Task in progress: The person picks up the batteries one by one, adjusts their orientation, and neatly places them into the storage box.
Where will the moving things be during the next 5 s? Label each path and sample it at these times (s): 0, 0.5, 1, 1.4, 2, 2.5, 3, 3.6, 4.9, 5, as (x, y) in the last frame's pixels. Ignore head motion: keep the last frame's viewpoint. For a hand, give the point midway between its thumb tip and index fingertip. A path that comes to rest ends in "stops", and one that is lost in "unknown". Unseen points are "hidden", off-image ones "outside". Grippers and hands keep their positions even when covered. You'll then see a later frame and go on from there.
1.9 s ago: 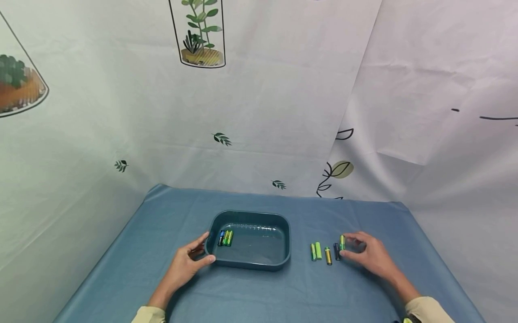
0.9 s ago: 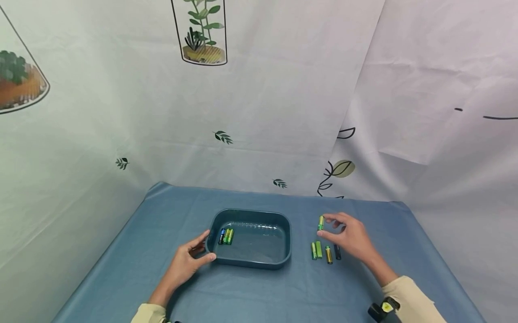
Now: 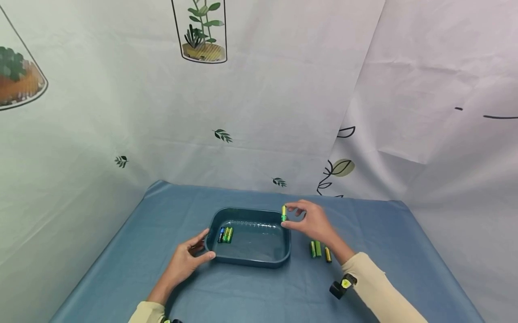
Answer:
green and yellow battery: (284, 214) (265, 214) (253, 219) (245, 220) (238, 223) (234, 227) (235, 231) stops
right hand: (279, 218) (260, 217) (248, 223) (240, 224) (232, 227) (227, 229) (228, 234) (229, 236) (295, 224) (306, 226)

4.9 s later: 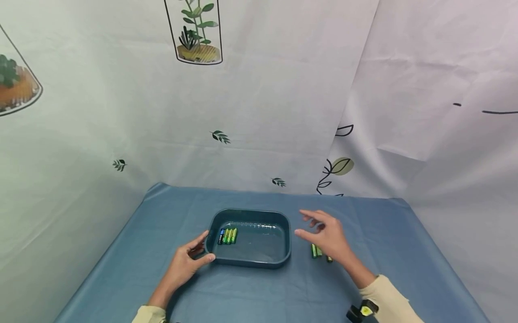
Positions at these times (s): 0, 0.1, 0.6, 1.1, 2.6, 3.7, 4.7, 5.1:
dark blue battery: (337, 249) (337, 249) (337, 249) (337, 249) (338, 249) (332, 237) (297, 216) (279, 212)
right hand: (295, 224) (305, 227) (334, 240) (337, 247) (334, 252) (328, 240) (293, 220) (274, 215)

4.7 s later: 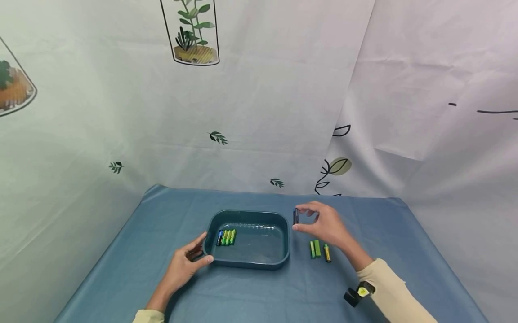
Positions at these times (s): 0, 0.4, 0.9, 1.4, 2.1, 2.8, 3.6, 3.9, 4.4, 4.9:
dark blue battery: (295, 216) (278, 212) (260, 216) (248, 224) (242, 228) (239, 230) (238, 236) stops
right hand: (291, 220) (272, 216) (255, 220) (242, 227) (236, 232) (232, 234) (230, 240) (230, 240) (241, 230) (280, 228)

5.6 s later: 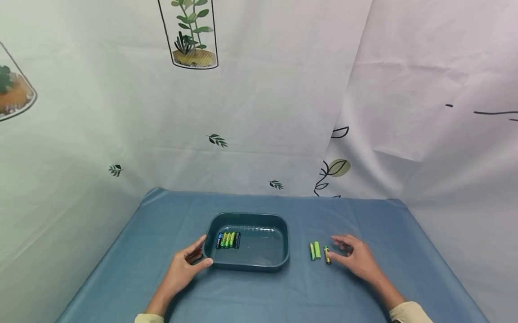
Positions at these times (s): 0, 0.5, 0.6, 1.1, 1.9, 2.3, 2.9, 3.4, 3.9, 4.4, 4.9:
yellow battery: (327, 256) (327, 256) (327, 256) (327, 256) (329, 255) (329, 248) (318, 231) (299, 222) (278, 219) (264, 218) (252, 221)
right hand: (327, 248) (328, 253) (327, 253) (325, 255) (326, 259) (326, 252) (315, 235) (295, 226) (274, 223) (260, 221) (247, 225)

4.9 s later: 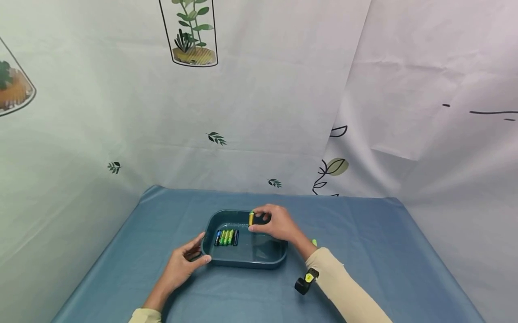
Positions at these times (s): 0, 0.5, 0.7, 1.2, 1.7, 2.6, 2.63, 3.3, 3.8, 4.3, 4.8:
yellow battery: (251, 219) (244, 224) (242, 226) (240, 229) (240, 231) (241, 237) stops
right hand: (246, 223) (238, 227) (237, 229) (234, 233) (234, 235) (234, 239) (234, 239) (244, 227) (273, 225) (306, 231) (312, 244)

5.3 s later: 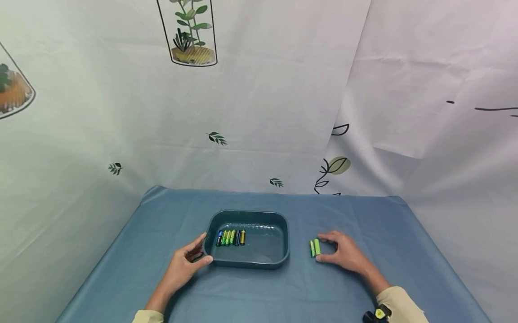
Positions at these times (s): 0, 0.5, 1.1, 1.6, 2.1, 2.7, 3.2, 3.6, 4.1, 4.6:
light green battery: (317, 247) (317, 247) (319, 245) (317, 233) (301, 221) (277, 215) (260, 217) (253, 219) (248, 222) (250, 229)
right hand: (313, 249) (314, 251) (315, 250) (314, 237) (298, 226) (273, 220) (256, 221) (247, 222) (244, 226) (244, 233)

